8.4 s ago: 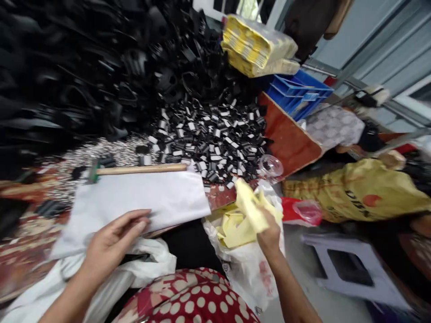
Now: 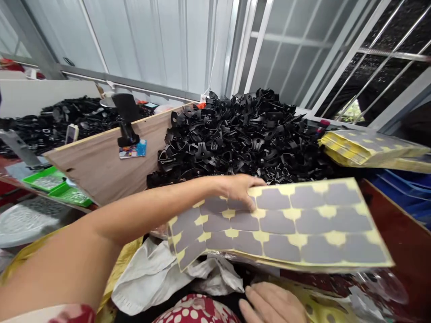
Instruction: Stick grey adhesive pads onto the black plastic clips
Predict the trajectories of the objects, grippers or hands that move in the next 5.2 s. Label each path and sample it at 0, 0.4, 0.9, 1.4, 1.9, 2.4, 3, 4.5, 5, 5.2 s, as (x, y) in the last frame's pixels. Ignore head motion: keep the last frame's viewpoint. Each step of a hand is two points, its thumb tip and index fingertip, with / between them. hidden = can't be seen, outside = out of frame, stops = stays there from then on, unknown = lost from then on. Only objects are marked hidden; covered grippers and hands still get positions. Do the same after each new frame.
yellow sheet of grey pads: (276, 224) (247, 229) (238, 227) (243, 225) stops
plastic-wrapped pack of pad sheets: (276, 263) (288, 259) stops
black plastic clip: hidden hidden hidden (237, 164) (216, 215) (222, 213) (218, 219) (211, 223) (215, 224) (209, 222)
grey adhesive pad: hidden (215, 246) (215, 246) (215, 246) hidden hidden (220, 229) (219, 234) (215, 238) (206, 237)
left hand: (254, 213)/(268, 194) (228, 215)/(240, 206) (218, 225)/(226, 211) (220, 222)/(225, 211) (216, 216)/(217, 203) (228, 216)/(225, 203) (215, 208)/(220, 208) (218, 221)/(211, 214) (217, 227)/(216, 221) (212, 226)/(212, 219)
right hand: (251, 311)/(240, 303) (232, 240)/(229, 222) (237, 244)/(233, 221) (243, 156)/(240, 154) (226, 229)/(215, 224) (227, 262)/(221, 262) (231, 222)/(233, 221) (222, 228)/(225, 219) (227, 227)/(225, 226) (220, 230)/(217, 228)

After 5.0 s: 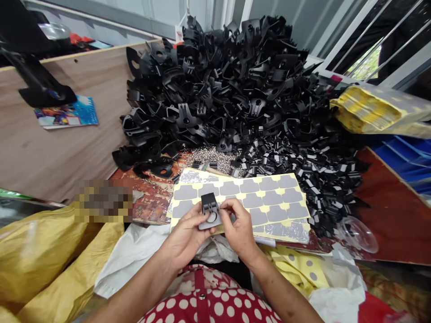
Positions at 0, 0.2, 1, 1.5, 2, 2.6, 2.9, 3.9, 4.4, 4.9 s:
black plastic clip: (209, 209) (201, 210) (150, 255) (187, 252) hidden hidden hidden hidden hidden hidden
grey adhesive pad: (209, 221) (199, 224) (153, 263) hidden hidden hidden hidden hidden hidden hidden
black plastic clip: hidden hidden hidden hidden hidden hidden (161, 164) (208, 195) stops
white woven sack: (152, 254) (152, 254) (152, 254) (175, 293) outside (190, 266) (186, 269) (170, 284) (171, 280) (165, 286)
left hand: (211, 213)/(210, 205) (206, 215)/(205, 204) (157, 260)/(156, 247) (181, 258)/(185, 238) (154, 280)/(142, 284) (190, 245)/(191, 233) unknown
right hand: (223, 210)/(221, 210) (216, 217)/(212, 215) (213, 234)/(204, 222) (204, 299)/(206, 311) outside (187, 188)/(183, 192) (166, 155)/(164, 154) (202, 242)/(191, 241) (186, 298)/(175, 300) (203, 292)/(186, 300)

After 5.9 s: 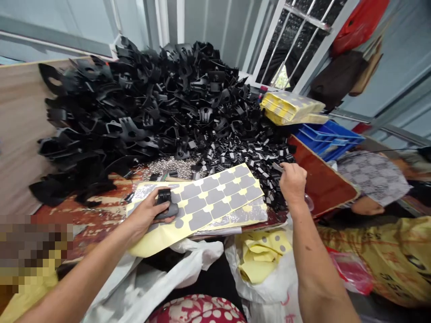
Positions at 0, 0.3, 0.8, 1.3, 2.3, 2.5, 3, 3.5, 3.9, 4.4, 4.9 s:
yellow sheet of grey pads: (199, 205) (199, 205) (199, 205) (199, 205) (199, 205) (199, 205) (199, 205) (186, 210) stops
black plastic clip: (165, 204) (199, 202) (165, 220) (166, 223) (154, 228) (156, 230) (155, 222) (130, 237) (127, 215) (119, 263) (151, 279)
grey adhesive pad: (277, 168) (258, 172) (189, 226) (173, 232) (167, 235) (167, 238) (157, 240) (146, 238) (140, 220) (134, 274) hidden
small round grey cutout: hidden hidden hidden hidden hidden hidden (162, 236) (145, 239) (163, 222) (155, 210) (158, 228)
left hand: (174, 203)/(169, 191) (204, 195)/(202, 194) (162, 213)/(170, 196) (154, 210)/(172, 203) (163, 223)/(154, 215) (164, 227)/(154, 214) (157, 226)/(158, 218) (135, 236)/(133, 224) (134, 215)/(127, 216) (123, 259)/(133, 245) (150, 280)/(154, 266)
right hand: (282, 171)/(278, 166) (273, 177)/(272, 172) (203, 216)/(202, 207) (182, 222)/(179, 214) (175, 227)/(175, 211) (172, 231)/(171, 219) (170, 225)/(165, 227) (164, 227)/(156, 230) (166, 220)/(162, 225) (161, 234)/(155, 214) (163, 224)/(161, 229)

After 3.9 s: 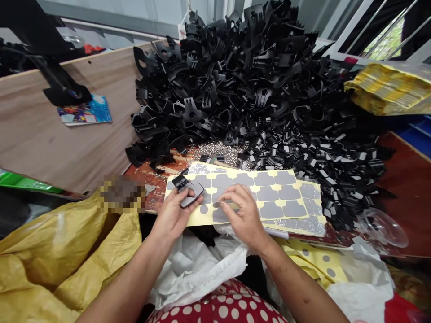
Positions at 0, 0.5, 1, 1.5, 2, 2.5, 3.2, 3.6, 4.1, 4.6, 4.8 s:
yellow sheet of grey pads: (234, 197) (234, 197) (234, 197) (234, 197) (235, 196) (251, 184) stops
black plastic clip: (187, 189) (182, 229) (198, 248) (199, 251) hidden hidden hidden hidden hidden hidden hidden
grey adhesive pad: (192, 195) (187, 239) hidden hidden hidden hidden hidden hidden hidden hidden hidden
black plastic clip: hidden hidden hidden hidden hidden (256, 151) (235, 177) (253, 174) (251, 187) (246, 187) (245, 187)
grey adhesive pad: (221, 214) (221, 214) (221, 214) (221, 214) (221, 214) (221, 214) (258, 194) (259, 195) (261, 196) (254, 196) (254, 196)
small round grey cutout: (217, 205) (206, 190) (208, 208) (211, 207) (215, 206) (215, 206) hidden hidden hidden hidden hidden
left hand: (191, 191)/(187, 190) (186, 228)/(191, 217) (197, 249)/(200, 238) (195, 251)/(202, 243) (198, 241)/(199, 226) unknown
right hand: (220, 204)/(216, 208) (209, 214)/(207, 194) (212, 205)/(210, 209) (210, 205)/(207, 197) (235, 203)/(231, 186) (261, 152)/(254, 150) (267, 198)/(257, 192) (265, 219)/(258, 214) (264, 195)/(265, 191) (258, 195)/(258, 192) (258, 194)/(259, 192)

